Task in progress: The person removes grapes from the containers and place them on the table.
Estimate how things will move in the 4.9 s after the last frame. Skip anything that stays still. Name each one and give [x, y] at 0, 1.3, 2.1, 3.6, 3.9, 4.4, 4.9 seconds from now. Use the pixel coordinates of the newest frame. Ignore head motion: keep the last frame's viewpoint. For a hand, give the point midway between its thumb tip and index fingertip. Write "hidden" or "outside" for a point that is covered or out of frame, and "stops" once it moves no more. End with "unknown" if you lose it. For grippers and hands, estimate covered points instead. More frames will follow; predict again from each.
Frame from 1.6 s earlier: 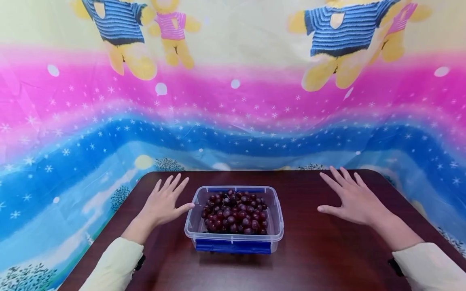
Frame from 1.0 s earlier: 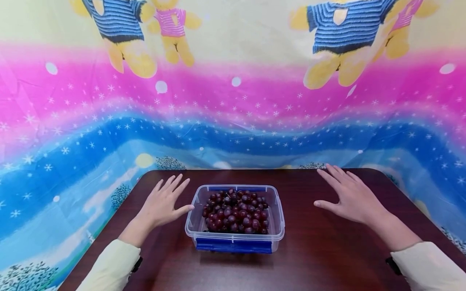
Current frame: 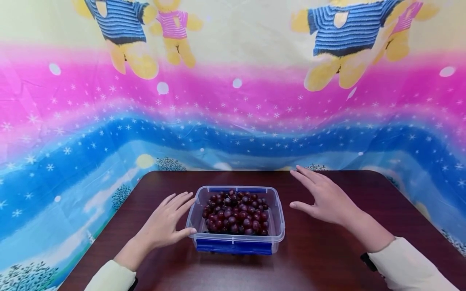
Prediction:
right hand: [294, 189] [241, 212] [230, 218] [233, 221] [235, 221] [236, 219] [235, 213]

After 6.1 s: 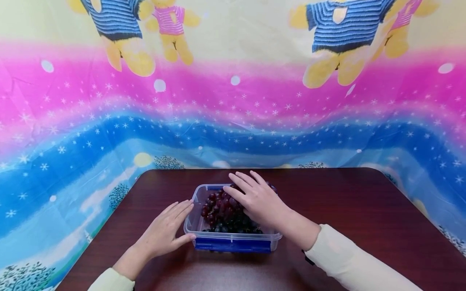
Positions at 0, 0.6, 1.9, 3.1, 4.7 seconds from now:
large red-purple grape bunch: [242, 205] [254, 188] [303, 174] [303, 185] [301, 187]
right hand: [235, 196] [249, 178] [302, 172] [298, 178] [297, 184]

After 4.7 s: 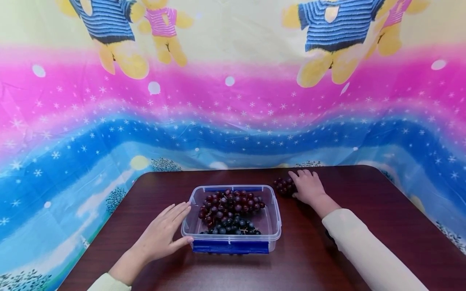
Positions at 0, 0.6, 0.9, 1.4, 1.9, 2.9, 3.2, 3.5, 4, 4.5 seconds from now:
right hand: [294, 184] [294, 183] [296, 183] [296, 183] [297, 182] [288, 174] [278, 175] [264, 179] [245, 196] [237, 203]

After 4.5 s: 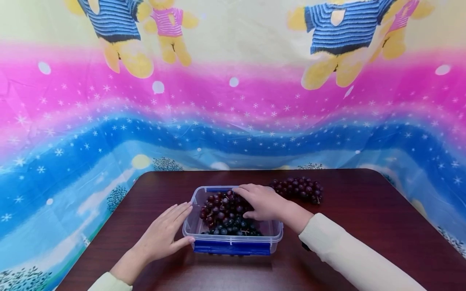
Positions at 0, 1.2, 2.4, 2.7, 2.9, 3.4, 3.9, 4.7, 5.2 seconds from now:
right hand: [240, 204] [239, 205] [240, 206] [238, 207] [238, 207] [239, 206] [238, 207] [236, 201] [232, 197]

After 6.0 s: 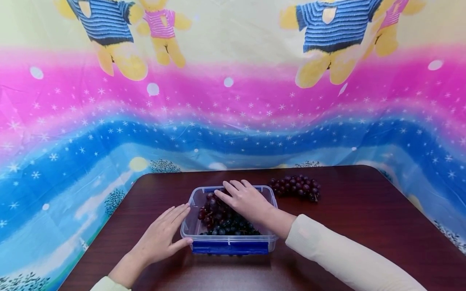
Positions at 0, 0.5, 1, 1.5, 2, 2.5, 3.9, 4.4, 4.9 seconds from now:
small dark purple grape bunch: [233, 200] [233, 201] [234, 201] [238, 197] [247, 184] [260, 174] [329, 163] [343, 165] [348, 170]
right hand: [227, 197] [227, 191] [232, 190] [239, 185] [247, 174] [263, 161] [336, 155] [351, 158] [357, 166]

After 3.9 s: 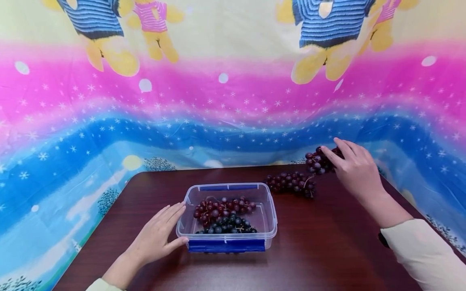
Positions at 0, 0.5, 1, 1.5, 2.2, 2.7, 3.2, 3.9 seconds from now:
small dark purple grape bunch: [325, 160] [339, 162] [343, 167] [344, 170] [341, 177] [340, 179] [343, 181] [344, 182]
right hand: [332, 152] [347, 155] [352, 162] [353, 167] [348, 172] [350, 175] [355, 178] [358, 181]

